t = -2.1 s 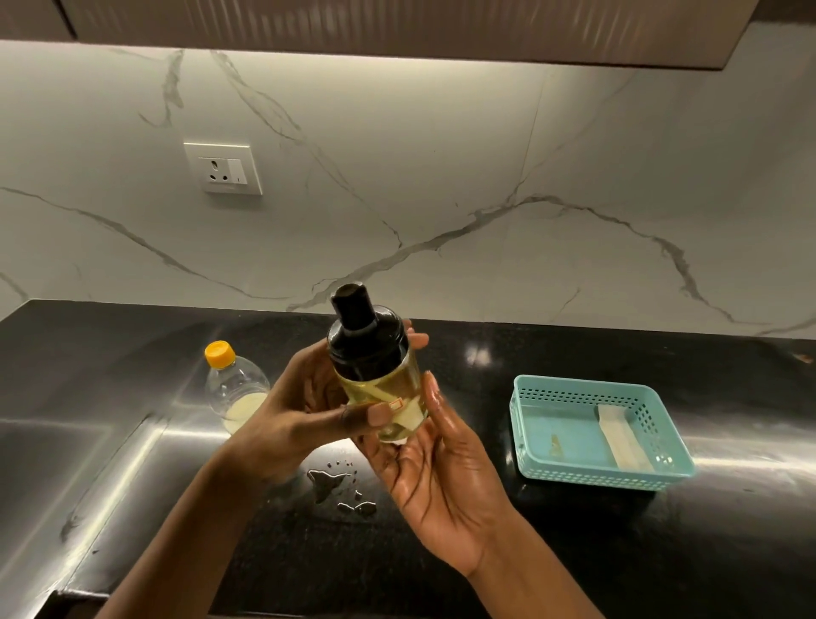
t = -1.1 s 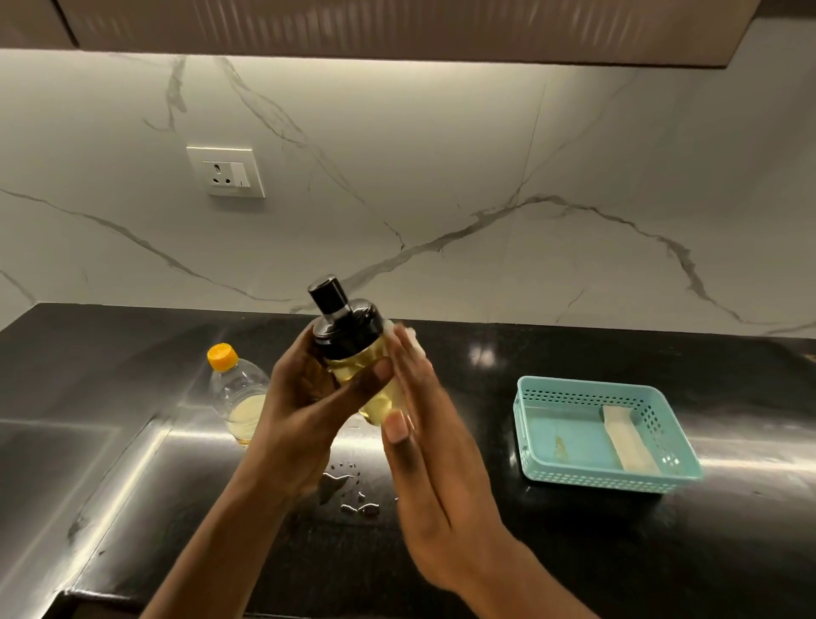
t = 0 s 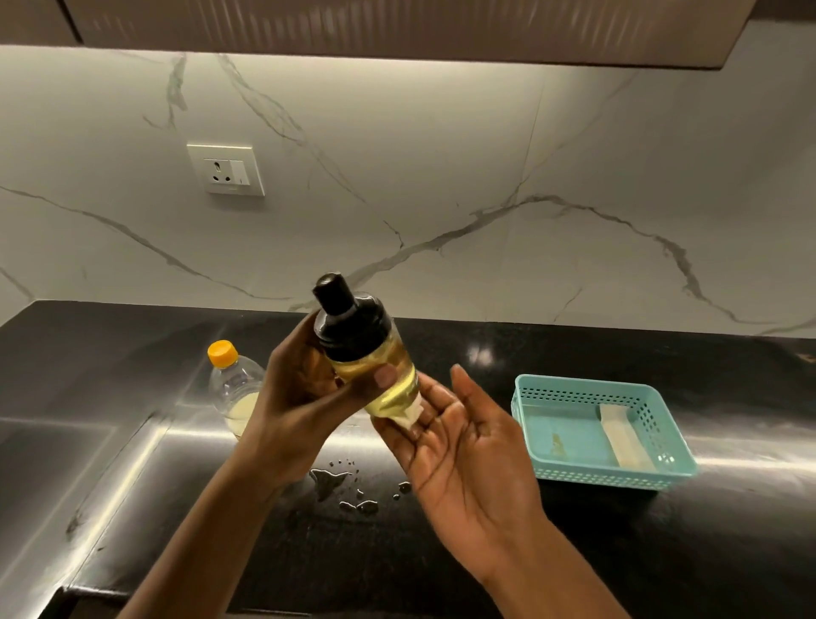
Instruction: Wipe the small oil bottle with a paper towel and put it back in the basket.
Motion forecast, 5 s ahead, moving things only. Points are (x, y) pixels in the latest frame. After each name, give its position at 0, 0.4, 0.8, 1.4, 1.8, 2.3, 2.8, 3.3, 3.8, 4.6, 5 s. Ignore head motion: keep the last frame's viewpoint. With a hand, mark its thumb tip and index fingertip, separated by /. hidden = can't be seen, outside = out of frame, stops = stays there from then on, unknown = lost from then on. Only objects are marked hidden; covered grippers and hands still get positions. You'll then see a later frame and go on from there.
small oil bottle with black cap: (365, 350) (374, 368) (384, 338) (375, 346) (368, 354) (359, 337) (368, 342) (375, 356) (372, 350) (377, 372) (380, 383)
crumpled white paper towel: (411, 411) (422, 400) (435, 387) (430, 330) (390, 311) (413, 352) (420, 398) (426, 386) (434, 373) (421, 337) (372, 296)
left hand: (382, 368)/(372, 312) (386, 389)/(388, 322) (401, 353)/(388, 306) (389, 368)/(382, 311) (382, 376)/(383, 315) (365, 373)/(368, 310) (376, 364)/(366, 302) (382, 379)/(379, 315) (408, 373)/(384, 315) (408, 403)/(381, 325) (429, 400)/(390, 305)
right hand: (451, 378)/(397, 376) (415, 382)/(380, 377) (415, 377)/(423, 340) (383, 406)/(414, 315) (384, 376)/(367, 322) (393, 403)/(400, 330) (433, 379)/(386, 373) (416, 390)/(373, 384) (413, 390)/(422, 342) (421, 376)/(405, 320) (384, 355)/(353, 312)

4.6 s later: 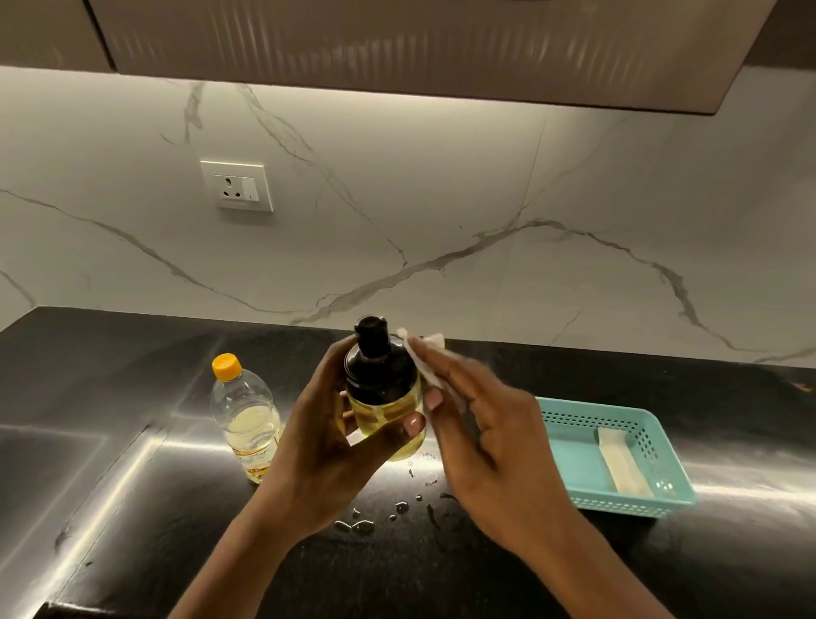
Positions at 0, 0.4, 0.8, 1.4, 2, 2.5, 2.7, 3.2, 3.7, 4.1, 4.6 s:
small oil bottle with black cap: (383, 391) (386, 402) (372, 399) (378, 393) (389, 407) (382, 397) (378, 397) (373, 381) (384, 390) (382, 403) (413, 418)
crumpled white paper towel: (427, 357) (382, 316) (381, 323) (396, 351) (405, 387) (371, 313) (375, 322) (419, 373) (418, 438) (457, 483) (470, 540)
left hand: (413, 422)/(388, 344) (434, 420)/(397, 325) (420, 423)/(381, 339) (422, 413)/(388, 333) (437, 425)/(407, 357) (427, 414)/(383, 329) (419, 418)/(379, 335) (404, 410)/(364, 323) (416, 414)/(382, 338) (410, 429)/(379, 358) (437, 451)/(415, 374)
right hand: (426, 396)/(412, 340) (392, 374)/(362, 331) (416, 437)/(375, 352) (381, 348)/(375, 304) (377, 369)/(368, 368) (384, 361)/(382, 324) (395, 375)/(394, 336) (422, 390)/(391, 388) (426, 431)/(395, 437) (455, 509)/(462, 510) (477, 567)/(485, 529)

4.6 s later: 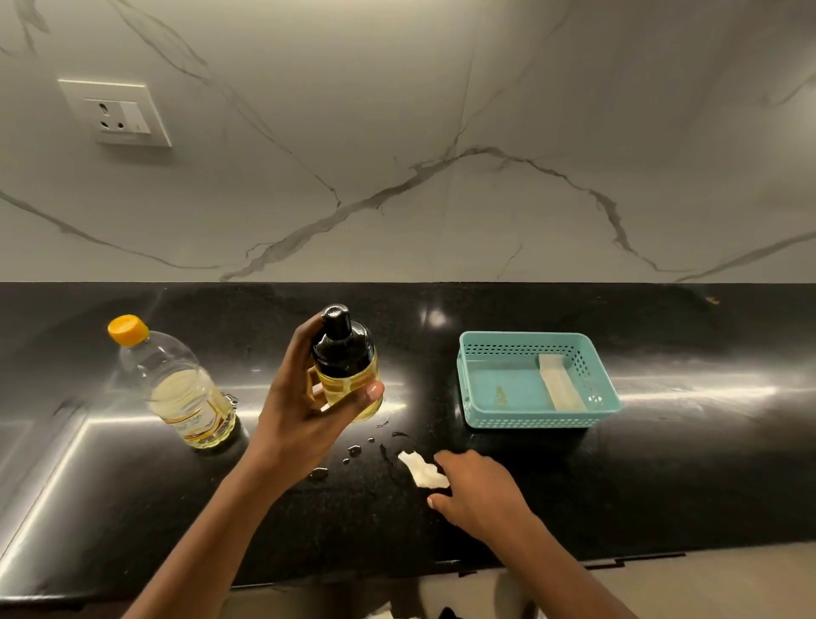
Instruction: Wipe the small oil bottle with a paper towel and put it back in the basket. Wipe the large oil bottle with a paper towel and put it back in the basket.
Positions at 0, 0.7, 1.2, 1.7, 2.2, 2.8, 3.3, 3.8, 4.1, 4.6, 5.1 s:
small oil bottle with black cap: (345, 364) (512, 344) (535, 359) (531, 356) (526, 360) stops
large oil bottle with yellow cap: (176, 385) (176, 385) (176, 385) (176, 385) (176, 385) (185, 388) (207, 343) (251, 332) (270, 323) (251, 322) (238, 321)
crumpled white paper towel: (423, 471) (426, 478) (426, 478) (426, 478) (426, 478) (361, 430) (233, 313) (221, 334) (244, 286) (223, 289) (256, 310)
left hand: (373, 394)/(343, 317) (538, 367)/(516, 321) (543, 382)/(534, 356) (537, 378)/(525, 363) (317, 336)/(304, 323) (155, 336)/(122, 326) (164, 294)/(164, 278) (136, 295)/(146, 274) (150, 283)/(161, 261) (118, 276)/(141, 249) (78, 272)/(89, 252)
right hand: (428, 494)/(435, 460) (510, 380)/(520, 340) (533, 387)/(537, 362) (527, 383)/(532, 360) (444, 465)/(434, 428) (356, 438)/(343, 420) (201, 361)/(186, 304) (207, 380)/(200, 317) (190, 363)/(181, 289) (232, 327)/(212, 277) (254, 377)/(243, 323)

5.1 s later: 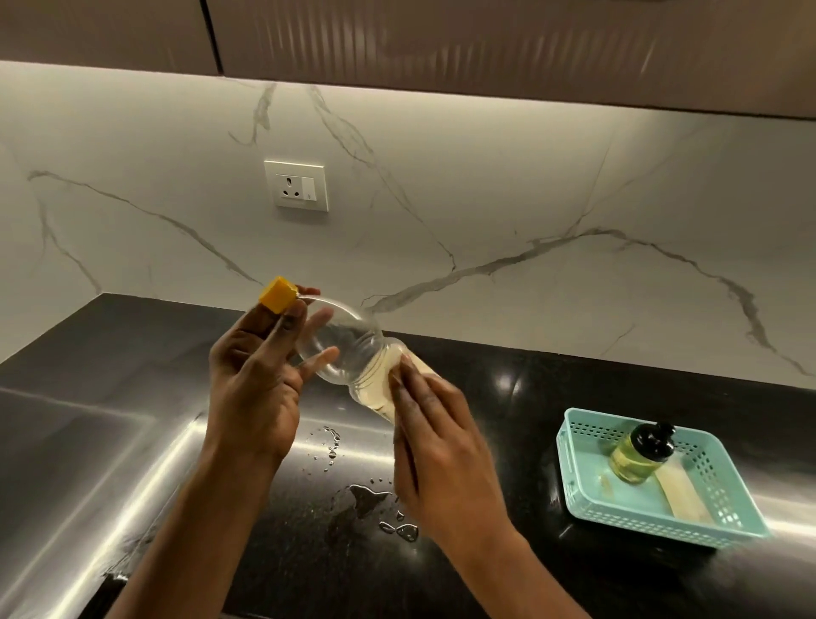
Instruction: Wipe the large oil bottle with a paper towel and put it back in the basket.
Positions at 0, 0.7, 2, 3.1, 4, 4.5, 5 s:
large oil bottle with yellow cap: (372, 368) (362, 327) (380, 376) (383, 359) (419, 383) (393, 416) (400, 464)
crumpled white paper towel: (398, 361) (467, 363) (449, 446) hidden (369, 322) (382, 337) (376, 430)
left hand: (295, 317)/(303, 302) (272, 311)/(276, 295) (319, 327)/(309, 284) (303, 320)/(323, 314) (337, 341)/(355, 321) (332, 349)/(348, 315) (317, 338)/(351, 322)
right hand: (397, 425)/(397, 374) (427, 417)/(470, 365) (447, 391)/(432, 420) (448, 395)/(479, 348) (362, 390)/(353, 354) (406, 369)/(386, 337) (405, 440)/(372, 408)

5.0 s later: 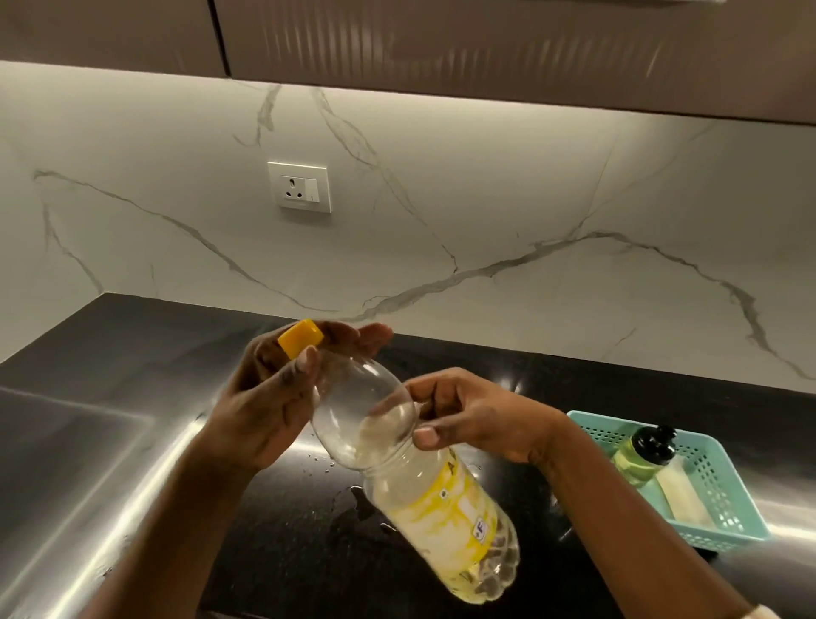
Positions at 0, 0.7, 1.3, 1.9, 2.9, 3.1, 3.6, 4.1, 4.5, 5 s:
large oil bottle with yellow cap: (402, 466) (362, 383) (363, 395) (359, 387) (382, 393) (375, 397) (379, 447) (395, 457) (398, 453) (420, 427)
crumpled white paper towel: (379, 431) (381, 345) (399, 373) (433, 385) (459, 421) (466, 434) (362, 352) (376, 373) (397, 348) (499, 552)
left hand: (322, 339)/(355, 323) (297, 303)/(310, 290) (296, 317)/(310, 300) (277, 295)/(295, 279) (331, 334)/(348, 314) (330, 331)/(341, 315) (407, 377)/(414, 369) (432, 396)/(429, 381) (441, 399)/(445, 372) (461, 384)/(456, 356)
right hand: (408, 441)/(375, 410) (355, 446)/(370, 375) (388, 436)/(409, 374) (457, 387)/(438, 416) (443, 430)/(427, 432) (445, 440)/(444, 446) (387, 380)/(365, 351) (402, 385)/(390, 371) (434, 364)/(427, 357) (509, 557)/(493, 506)

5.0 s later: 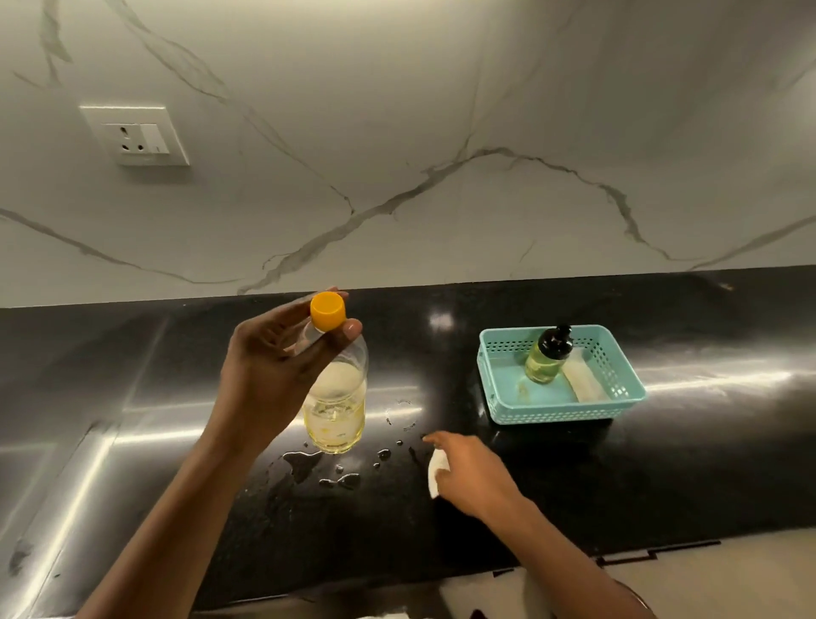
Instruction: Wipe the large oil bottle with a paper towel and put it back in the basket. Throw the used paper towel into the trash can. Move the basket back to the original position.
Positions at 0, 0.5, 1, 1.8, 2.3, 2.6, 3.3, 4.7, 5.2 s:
small oil bottle with black cap: (548, 355) (548, 355) (548, 355) (548, 355) (548, 355) (548, 355) (548, 355) (553, 356) (543, 314)
large oil bottle with yellow cap: (333, 379) (480, 320) (516, 344) (513, 336) (513, 336) (513, 336) (513, 336) (513, 333) (503, 294)
crumpled white paper towel: (437, 471) (447, 469) (447, 469) (447, 469) (456, 463) (552, 453) outside hidden hidden
turquoise plastic basket: (558, 374) (558, 374) (558, 374) (558, 374) (558, 374) (558, 374) (558, 374) (556, 377) (547, 332)
left hand: (349, 326)/(344, 298) (538, 263)/(527, 238) (572, 306)/(562, 281) (470, 383)/(460, 357) (445, 468)/(460, 470) (552, 464)/(560, 449) outside (506, 394)/(487, 386) (488, 357)/(496, 346)
right hand: (442, 474)/(423, 434) (502, 385)/(518, 346) (533, 379)/(536, 367) (531, 430)/(524, 417) (468, 460)/(454, 448) (559, 460)/(559, 449) outside (635, 390)/(635, 396) (616, 351)/(613, 353)

